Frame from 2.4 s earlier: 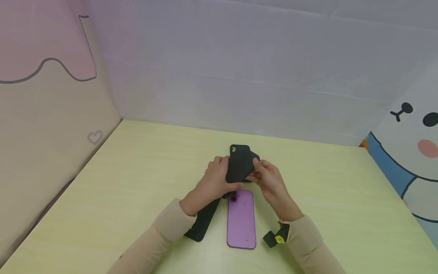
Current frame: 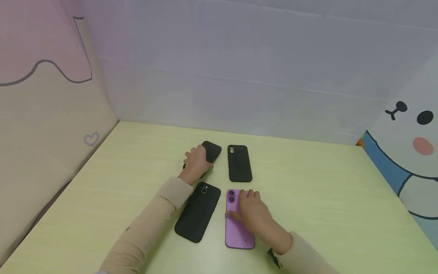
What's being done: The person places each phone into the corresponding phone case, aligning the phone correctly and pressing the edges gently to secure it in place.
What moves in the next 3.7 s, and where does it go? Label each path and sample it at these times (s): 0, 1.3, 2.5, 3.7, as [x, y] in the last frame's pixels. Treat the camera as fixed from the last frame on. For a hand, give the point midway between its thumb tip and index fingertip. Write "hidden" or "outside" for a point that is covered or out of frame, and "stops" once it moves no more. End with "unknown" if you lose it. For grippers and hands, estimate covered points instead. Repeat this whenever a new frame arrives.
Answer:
left hand: [207, 159] [207, 155] [241, 161] [244, 165]

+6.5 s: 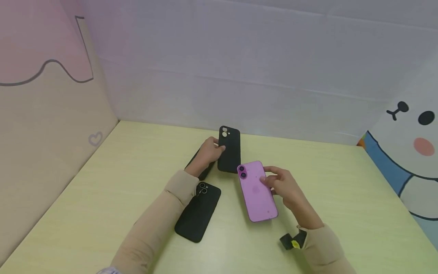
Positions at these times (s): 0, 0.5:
purple phone: [257, 191] [258, 182]

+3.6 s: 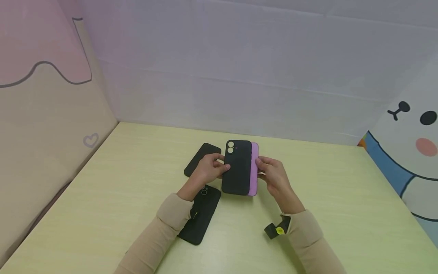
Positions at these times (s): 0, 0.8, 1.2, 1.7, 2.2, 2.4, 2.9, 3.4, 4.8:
purple phone: [252, 168] [241, 169] [238, 168] [238, 169] [240, 167] [244, 165] [245, 162] [244, 162] [246, 155]
black phone case: [237, 167] [238, 168] [237, 168] [238, 169] [240, 167] [244, 165] [245, 162] [244, 162] [246, 155]
left hand: [227, 163] [228, 164] [227, 163] [229, 163] [232, 166] [232, 172] [232, 175] [233, 176] [234, 169]
right hand: [253, 160] [251, 161] [249, 160] [246, 161] [250, 159] [252, 158] [255, 157] [254, 156] [260, 153]

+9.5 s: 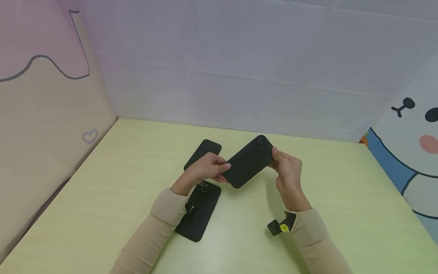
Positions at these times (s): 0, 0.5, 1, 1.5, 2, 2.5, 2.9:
purple phone: [248, 161] [247, 161] [246, 153] [243, 150] [241, 147] [239, 146] [237, 148]
black phone case: [248, 161] [247, 161] [246, 153] [243, 150] [241, 147] [239, 146] [237, 148]
left hand: [231, 168] [229, 166] [230, 163] [228, 163] [223, 156] [219, 148] [213, 142]
right hand: [271, 148] [269, 149] [271, 147] [268, 146] [264, 149] [260, 151] [257, 149]

